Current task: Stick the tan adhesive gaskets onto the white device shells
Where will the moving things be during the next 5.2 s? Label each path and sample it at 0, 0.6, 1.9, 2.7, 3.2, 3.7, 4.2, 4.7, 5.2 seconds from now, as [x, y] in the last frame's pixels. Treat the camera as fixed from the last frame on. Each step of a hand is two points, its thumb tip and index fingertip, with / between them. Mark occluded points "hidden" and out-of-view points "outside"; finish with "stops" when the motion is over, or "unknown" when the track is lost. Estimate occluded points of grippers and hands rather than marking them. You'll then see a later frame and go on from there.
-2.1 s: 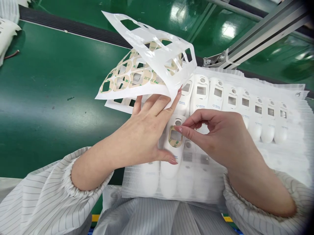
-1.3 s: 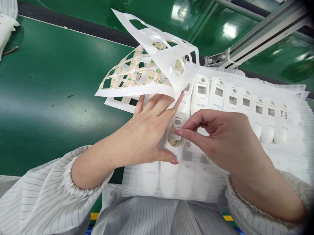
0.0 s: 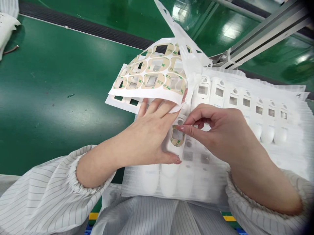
white backing sheets with tan gaskets: [159, 70] [160, 71] [155, 70] [137, 31] [132, 27] hidden hidden hidden hidden
white device shell: [175, 145] [175, 145] [175, 145] [185, 141] [240, 161] [247, 104] [270, 58] [249, 66] [249, 66]
tan adhesive gasket: [178, 136] [177, 136] [176, 136] [197, 133] hidden [301, 100] hidden hidden hidden
left hand: [182, 162]/[184, 113] [181, 162]/[185, 113] [183, 166]/[185, 100] [191, 168]/[174, 66] [175, 138]/[179, 75] unknown
right hand: [178, 126]/[187, 128] [177, 125]/[187, 128] [183, 126]/[188, 118] [204, 118]/[184, 114] unknown

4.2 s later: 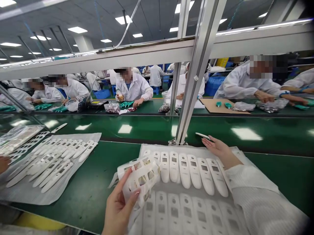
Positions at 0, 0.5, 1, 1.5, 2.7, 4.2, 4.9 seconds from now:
white backing sheets with tan gaskets: [139, 180] [168, 216] [167, 211] [163, 208] [163, 210] [101, 152] [137, 149]
white device shell: [204, 136] [199, 141] stops
tan adhesive gasket: hidden hidden hidden hidden hidden [175, 215] [178, 163]
left hand: [137, 185]/[129, 168] [153, 188]/[138, 166] [166, 195]/[151, 174] [162, 201]/[152, 182] [158, 201]/[151, 182] [108, 164]/[110, 153] [149, 159]/[155, 158]
right hand: [205, 132]/[203, 133] [194, 212]/[189, 186] [181, 223]/[179, 216] [183, 230]/[181, 228] [192, 233]/[183, 232] [181, 212]/[182, 214] [178, 159]/[182, 163]

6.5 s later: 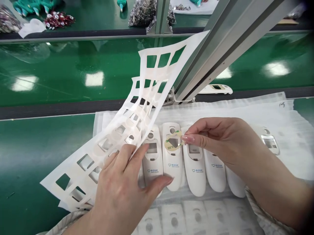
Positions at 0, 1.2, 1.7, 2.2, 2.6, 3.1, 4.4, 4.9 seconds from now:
white backing sheets with tan gaskets: [129, 124] [131, 120] [130, 120] [131, 119] [132, 119] [131, 120] [111, 139] [109, 143]
white device shell: [173, 157] [173, 157] [173, 157] [173, 157] [173, 157] [173, 157] [238, 105] [210, 88]
tan adhesive gasket: [174, 142] [173, 145] [173, 145] [173, 145] [173, 144] [173, 144] [246, 99] hidden
left hand: [162, 172]/[147, 146] [165, 171]/[149, 146] [166, 171]/[149, 146] [164, 170]/[149, 146] [166, 170]/[149, 146] [164, 169]/[149, 145] [164, 175]/[145, 144] [157, 167]/[146, 145]
right hand: [180, 137]/[185, 138] [175, 135]/[180, 138] [176, 135]/[181, 139] [174, 134]/[180, 140] [175, 135]/[180, 141] [173, 135]/[178, 140] [259, 79]/[255, 91] [236, 67]/[234, 66]

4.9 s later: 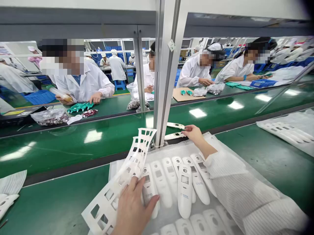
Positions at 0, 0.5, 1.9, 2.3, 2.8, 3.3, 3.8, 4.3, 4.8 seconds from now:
white backing sheets with tan gaskets: [123, 180] [114, 191] outside outside outside outside outside outside outside
white device shell: [175, 136] [168, 129] hidden [84, 152] stops
left hand: [153, 192]/[144, 178] [145, 193]/[139, 178] outside outside/[140, 232] outside outside outside outside outside
right hand: [181, 125]/[181, 124] [167, 133]/[167, 129] outside outside outside outside outside outside outside

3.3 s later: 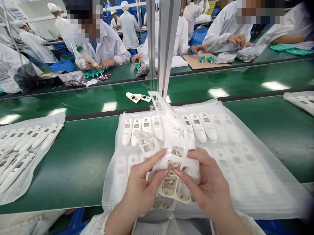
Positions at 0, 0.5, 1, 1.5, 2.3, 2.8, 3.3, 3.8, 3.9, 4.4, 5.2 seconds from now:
white backing sheets with tan gaskets: [169, 153] [172, 161] [167, 156] [167, 151] [163, 148] [150, 150] [66, 110] [108, 112] [109, 113] [110, 113] [114, 111]
tan adhesive gasket: hidden hidden hidden hidden hidden hidden [151, 132] [145, 120] [147, 121] [147, 125] [147, 125]
left hand: [166, 172]/[166, 151] [169, 172]/[175, 160] [164, 172]/[174, 168] [163, 171]/[171, 171] [159, 171]/[169, 167] [142, 161]/[139, 146] [94, 126]/[101, 115] [128, 132]/[118, 117] [129, 133]/[119, 118] [129, 133]/[119, 119] [129, 132]/[121, 117]
right hand: [181, 169]/[187, 155] [181, 171]/[178, 169] [180, 169]/[181, 169] [182, 171]/[179, 167] [185, 176]/[181, 173] unknown

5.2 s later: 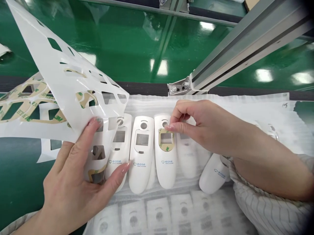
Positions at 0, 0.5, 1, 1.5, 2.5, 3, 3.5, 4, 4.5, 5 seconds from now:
white backing sheets with tan gaskets: [66, 95] [66, 94] [63, 94] [61, 98] [10, 99] hidden hidden hidden hidden hidden
white device shell: [165, 151] [165, 151] [165, 151] [165, 151] [170, 151] [134, 40] hidden hidden hidden hidden
tan adhesive gasket: [166, 140] [166, 139] [166, 140] [165, 136] [173, 136] [154, 41] hidden hidden hidden hidden
left hand: [121, 159]/[97, 117] [119, 158]/[97, 117] [121, 158]/[96, 117] [123, 158]/[93, 119] [87, 161]/[40, 121] unknown
right hand: [165, 124]/[174, 130] [166, 125]/[174, 131] [164, 126]/[173, 131] [161, 125]/[170, 128] [171, 127]/[166, 111] [146, 40]/[153, 51] unknown

